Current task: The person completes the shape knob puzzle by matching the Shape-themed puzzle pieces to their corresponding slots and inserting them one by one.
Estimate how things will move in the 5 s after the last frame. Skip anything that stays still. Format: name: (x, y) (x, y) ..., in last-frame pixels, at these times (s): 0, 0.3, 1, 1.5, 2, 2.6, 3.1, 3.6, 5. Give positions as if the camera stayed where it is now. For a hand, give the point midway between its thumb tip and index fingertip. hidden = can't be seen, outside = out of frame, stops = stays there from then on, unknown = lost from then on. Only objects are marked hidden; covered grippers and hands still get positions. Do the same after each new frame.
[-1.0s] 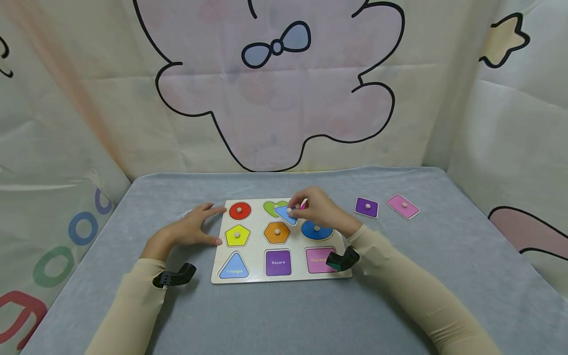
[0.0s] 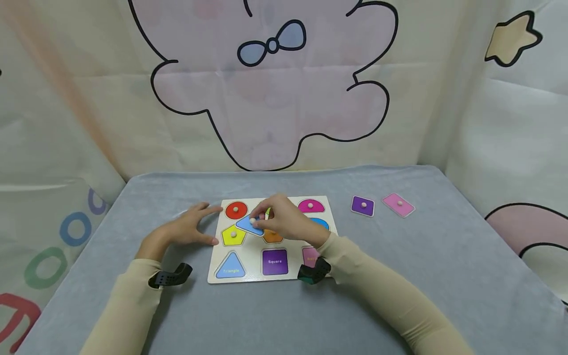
light blue triangle puzzle piece: (251, 225) (238, 242) (231, 263) (230, 264) stops
right hand: (253, 225) (241, 241) (233, 262) (231, 264) (231, 266) (230, 269) (230, 269) (228, 269) (274, 233)

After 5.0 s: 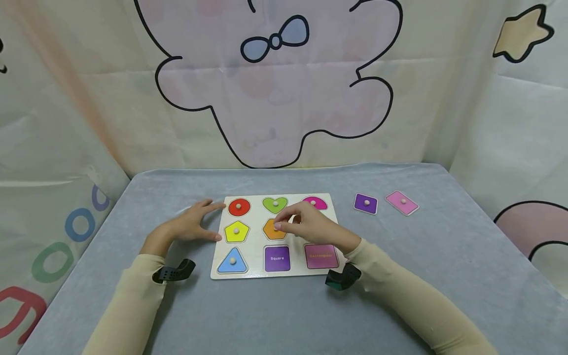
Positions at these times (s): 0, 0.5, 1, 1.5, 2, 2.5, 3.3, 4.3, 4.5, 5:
purple square puzzle piece: (366, 203) (366, 203) (366, 203) (366, 203) (366, 204) (366, 204) (361, 193) (355, 194) (352, 192) (335, 197)
right hand: (276, 229) (301, 202) (338, 188) (362, 196) (370, 203) (372, 205) (367, 195) (361, 195) (357, 193) (340, 198)

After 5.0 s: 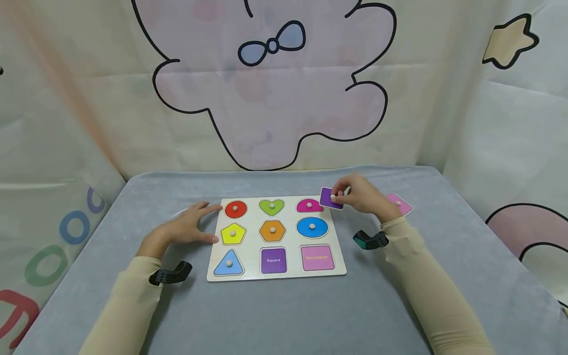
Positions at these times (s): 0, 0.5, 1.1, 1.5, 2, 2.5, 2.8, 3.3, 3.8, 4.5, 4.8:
purple square puzzle piece: (332, 198) (317, 208) (306, 217) (300, 224) (293, 232) (285, 240) (281, 241) (275, 252) (273, 258) stops
right hand: (336, 199) (322, 210) (310, 219) (304, 226) (297, 234) (289, 243) (286, 246) (278, 254) (276, 259) stops

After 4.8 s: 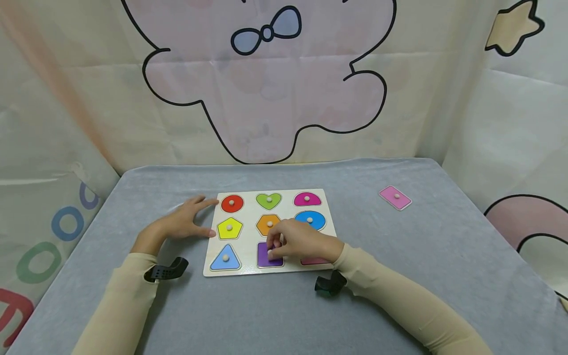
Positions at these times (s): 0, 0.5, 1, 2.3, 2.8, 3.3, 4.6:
pink rectangle puzzle piece: (396, 197) (396, 197) (396, 197) (396, 197) (396, 197) (394, 197) (364, 185)
right hand: (272, 255) (287, 227) (299, 211) (352, 179) (374, 180) (397, 191) (369, 187)

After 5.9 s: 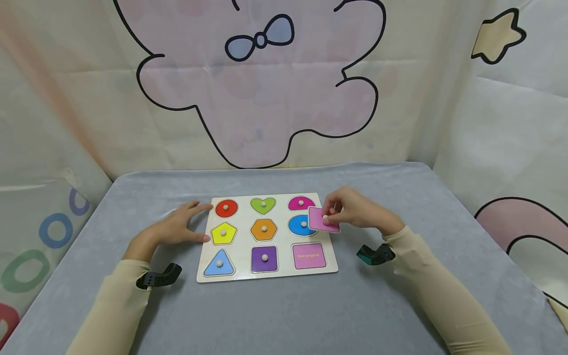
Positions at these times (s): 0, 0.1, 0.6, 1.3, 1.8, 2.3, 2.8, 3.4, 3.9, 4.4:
pink rectangle puzzle piece: (324, 220) (322, 223) (317, 228) (312, 238) (310, 243) (310, 247) (309, 251) (309, 254) stops
right hand: (328, 222) (326, 225) (320, 232) (317, 240) (314, 244) (313, 248) (313, 253) (313, 255) stops

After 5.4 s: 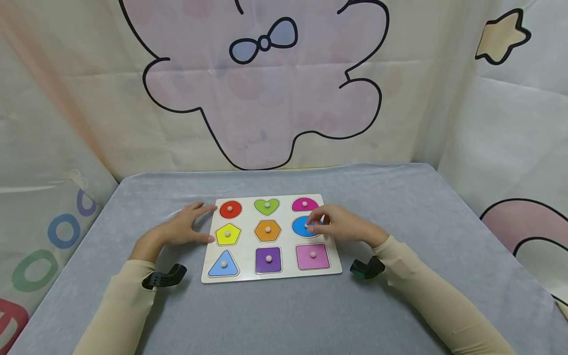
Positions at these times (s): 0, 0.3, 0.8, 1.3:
right hand: (312, 231) (316, 221) (323, 210) (327, 205)

